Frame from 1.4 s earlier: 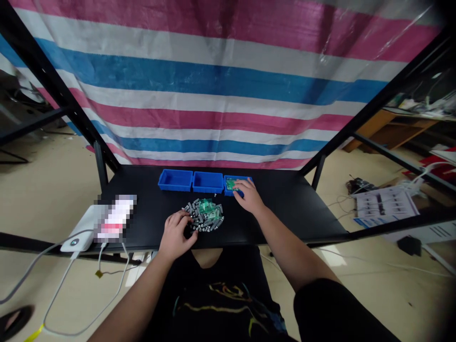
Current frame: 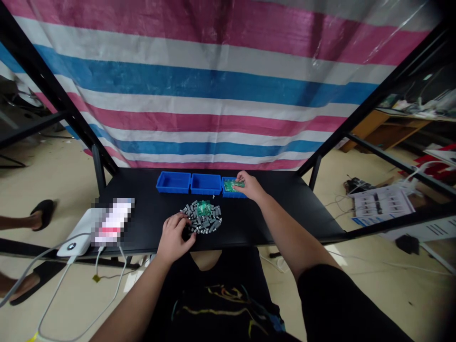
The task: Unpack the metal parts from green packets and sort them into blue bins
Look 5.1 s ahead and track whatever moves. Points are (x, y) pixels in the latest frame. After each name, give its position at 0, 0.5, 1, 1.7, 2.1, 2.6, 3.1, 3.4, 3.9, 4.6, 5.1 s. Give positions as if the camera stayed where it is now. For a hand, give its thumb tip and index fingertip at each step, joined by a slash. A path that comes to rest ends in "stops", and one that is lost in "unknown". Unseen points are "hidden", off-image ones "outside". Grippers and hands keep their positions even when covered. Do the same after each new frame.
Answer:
green plastic packet: (203, 208) (203, 208) (203, 208) (204, 209) (204, 209) (204, 208) (203, 205) (219, 190) (249, 188) (243, 185) (243, 185)
left hand: (193, 232)/(191, 224) (192, 232)/(192, 224) (192, 232)/(192, 225) (192, 232)/(191, 224) (192, 233)/(191, 225) (192, 232)/(192, 224) (192, 233)/(192, 224) (193, 233)/(192, 224) (193, 233)/(192, 224) (193, 232)/(192, 222) (190, 199)/(191, 187)
right hand: (233, 187)/(235, 180) (233, 193)/(230, 193) (231, 193)/(230, 192) (205, 218)/(201, 207) (204, 214)/(201, 208) (204, 214)/(201, 209) (205, 211)/(202, 209) (224, 192)/(222, 191) (245, 188)/(243, 186) (222, 192)/(215, 186) (209, 208)/(206, 199)

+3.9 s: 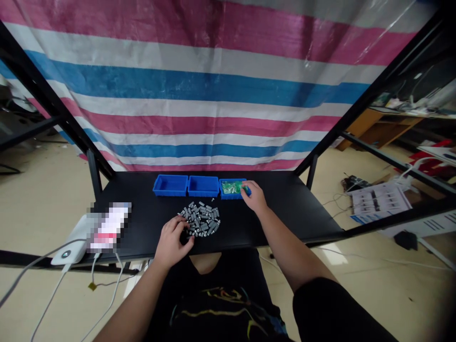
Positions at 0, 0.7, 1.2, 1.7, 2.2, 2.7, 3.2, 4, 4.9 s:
long metal part: hidden hidden hidden hidden hidden (183, 231) (166, 188) (162, 188) (162, 188)
left hand: (190, 236)/(189, 228) (191, 235)/(189, 225) (187, 202)/(188, 190) (191, 197)/(194, 189) (190, 240)/(190, 235) (185, 236)/(187, 233) (171, 194)/(166, 185) (179, 220)/(176, 219) (182, 235)/(183, 234)
right hand: (242, 189)/(240, 187) (219, 194)/(212, 188) (207, 210)/(204, 201) (205, 213)/(202, 203) (218, 208)/(214, 205) (223, 211)/(218, 206) (223, 213)/(219, 210) (218, 212)/(216, 206) (205, 238)/(203, 237)

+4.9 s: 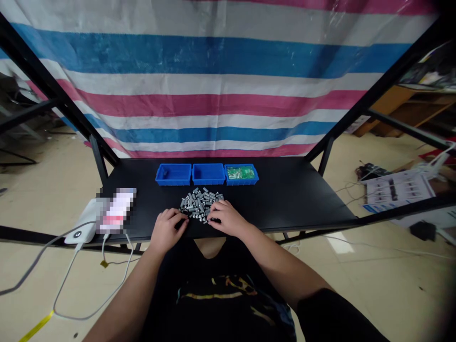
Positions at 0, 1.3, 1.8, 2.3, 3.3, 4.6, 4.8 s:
short metal part: (208, 221) (217, 175) hidden hidden hidden hidden hidden
left hand: (187, 219)/(188, 218) (187, 208)/(186, 210) (184, 193)/(183, 191) (184, 220)/(185, 219) (182, 218)/(184, 219) (183, 216)/(183, 209) (180, 211)/(180, 202)
right hand: (210, 222)/(208, 221) (229, 200)/(230, 202) (229, 203)/(229, 204) (218, 190)/(213, 188) (208, 215)/(208, 215) (225, 193)/(216, 191) (225, 193)/(220, 193)

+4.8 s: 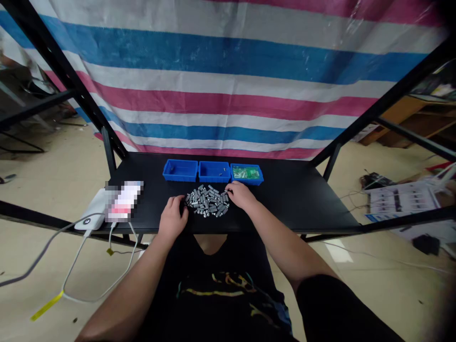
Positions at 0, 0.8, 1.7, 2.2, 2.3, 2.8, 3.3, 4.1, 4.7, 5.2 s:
long metal part: (185, 199) hidden (177, 169) (177, 169) (177, 169) hidden hidden hidden hidden hidden
short metal part: hidden (227, 193) (224, 169) hidden hidden hidden hidden hidden hidden hidden
left hand: (186, 206)/(186, 197) (178, 201)/(175, 202) (177, 207)/(174, 205) (184, 202)/(182, 199) (185, 201)/(183, 199) (193, 187)/(192, 182) (184, 199)/(182, 197) (180, 210)/(179, 211) stops
right hand: (229, 192)/(225, 191) (229, 193)/(224, 191) (227, 177)/(225, 171) (236, 198)/(233, 195) (237, 198)/(235, 195) (238, 199)/(236, 198) (235, 201)/(229, 194) (230, 201)/(228, 199) (228, 194)/(226, 192) (233, 206)/(229, 207)

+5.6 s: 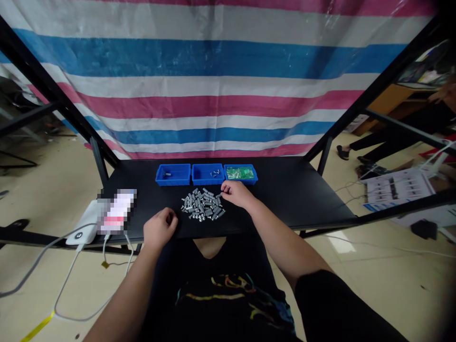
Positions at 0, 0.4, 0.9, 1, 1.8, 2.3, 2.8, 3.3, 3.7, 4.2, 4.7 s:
small metal part: hidden hidden (221, 206) (219, 196) hidden hidden hidden hidden hidden hidden hidden
long metal part: hidden hidden hidden hidden hidden hidden hidden hidden (220, 203) (183, 176) hidden
right hand: (223, 194)/(222, 191) (226, 207)/(220, 205) (226, 209)/(220, 208) (222, 197)/(218, 196) (227, 213)/(224, 213) (223, 192)/(220, 185) (229, 202)/(226, 201) (209, 189)/(208, 186) (225, 210)/(222, 204) (198, 180)/(198, 176) (216, 199)/(213, 197)

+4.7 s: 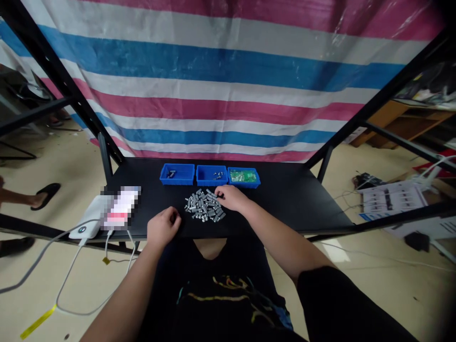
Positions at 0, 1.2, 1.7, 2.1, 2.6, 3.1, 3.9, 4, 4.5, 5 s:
long metal part: hidden hidden hidden (226, 217) (189, 175) (182, 172) stops
short metal part: hidden hidden hidden hidden hidden hidden (220, 225) (221, 223) (225, 181) hidden
right hand: (219, 200)/(216, 198) (214, 194)/(213, 192) (227, 222)/(225, 217) (230, 219)/(228, 217) (201, 187)/(198, 177) (216, 219)/(215, 218) (223, 228)/(218, 226) (225, 226)/(218, 227) (226, 186)/(222, 182) (226, 212)/(224, 212)

